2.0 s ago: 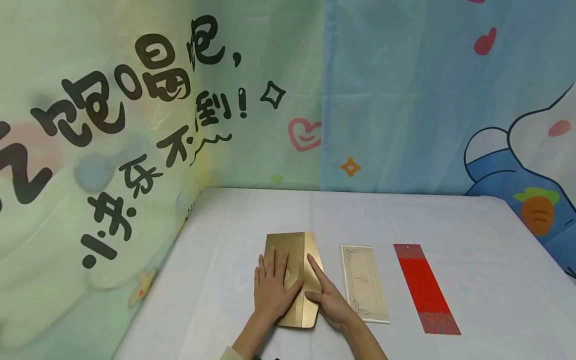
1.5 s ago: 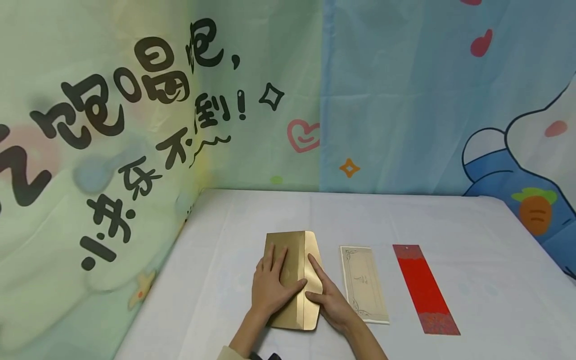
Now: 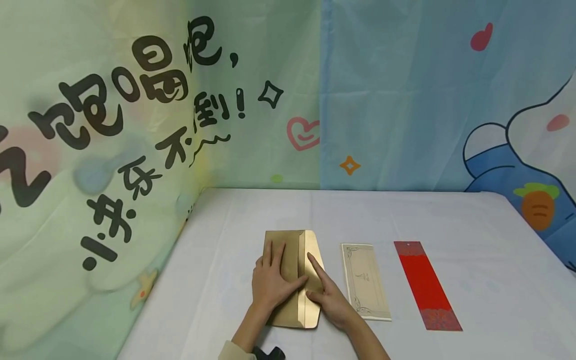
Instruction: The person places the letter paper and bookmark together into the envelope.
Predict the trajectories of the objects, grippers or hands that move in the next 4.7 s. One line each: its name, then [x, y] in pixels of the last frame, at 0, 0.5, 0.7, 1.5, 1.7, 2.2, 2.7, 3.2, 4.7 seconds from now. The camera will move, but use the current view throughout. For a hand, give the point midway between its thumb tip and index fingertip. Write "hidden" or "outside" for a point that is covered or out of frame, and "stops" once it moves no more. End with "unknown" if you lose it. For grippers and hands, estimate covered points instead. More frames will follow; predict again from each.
cream folded letter paper: [365, 281] [365, 281] [365, 281] [365, 281] [365, 281] [365, 281] [364, 281] [361, 279] [348, 273]
right hand: [318, 270] [318, 270] [317, 270] [327, 266] [352, 264] [366, 266] [367, 266] [368, 267] [362, 259]

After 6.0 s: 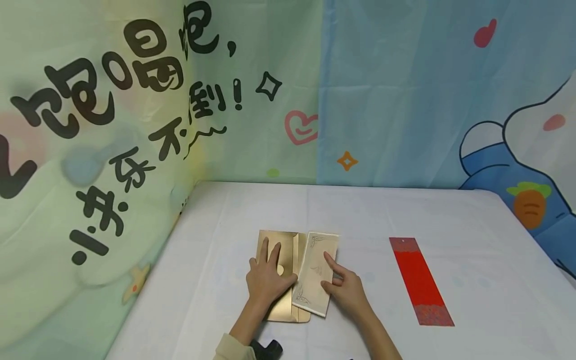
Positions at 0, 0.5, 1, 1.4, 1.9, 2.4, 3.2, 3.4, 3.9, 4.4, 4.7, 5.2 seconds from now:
cream folded letter paper: [316, 273] [311, 279] [307, 282] [305, 281] [303, 281] [300, 280] [297, 280] [296, 280] [296, 280] [295, 279] hidden hidden
right hand: [333, 265] [327, 269] [321, 271] [316, 269] [313, 267] [312, 269] [316, 270] [313, 270] [310, 269] stops

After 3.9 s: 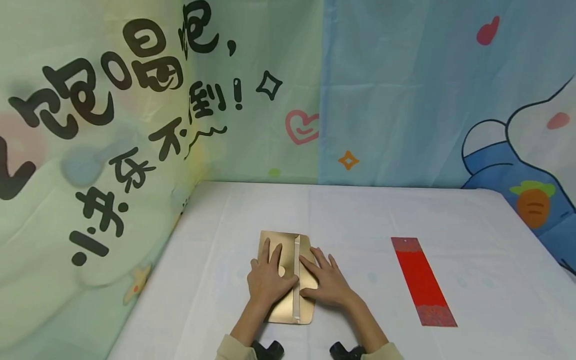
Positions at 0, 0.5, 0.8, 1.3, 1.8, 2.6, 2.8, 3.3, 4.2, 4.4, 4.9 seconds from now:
red bookmark: [421, 279] [421, 279] [421, 279] [421, 279] [421, 279] [421, 279] [421, 279] [421, 279] [421, 277] [421, 276] [399, 263]
right hand: [311, 269] [309, 268] [308, 268] [307, 269] [314, 265] [423, 261] [421, 263] [420, 265] [423, 264] [427, 261] [409, 245]

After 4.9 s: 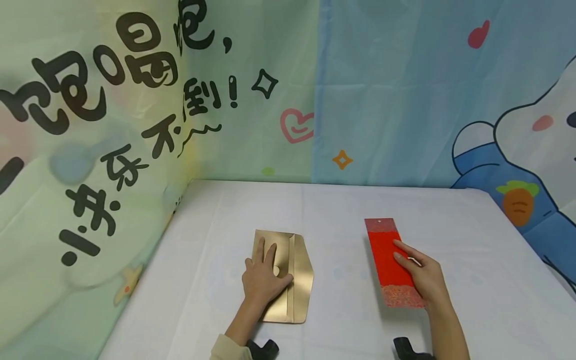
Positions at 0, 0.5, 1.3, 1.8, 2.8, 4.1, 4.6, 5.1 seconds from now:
red bookmark: [392, 261] [323, 265] [305, 277] [306, 277] [302, 278] [297, 277] stops
right hand: [402, 243] [341, 255] [323, 270] [325, 269] [320, 270] [310, 269] [306, 268] [304, 268]

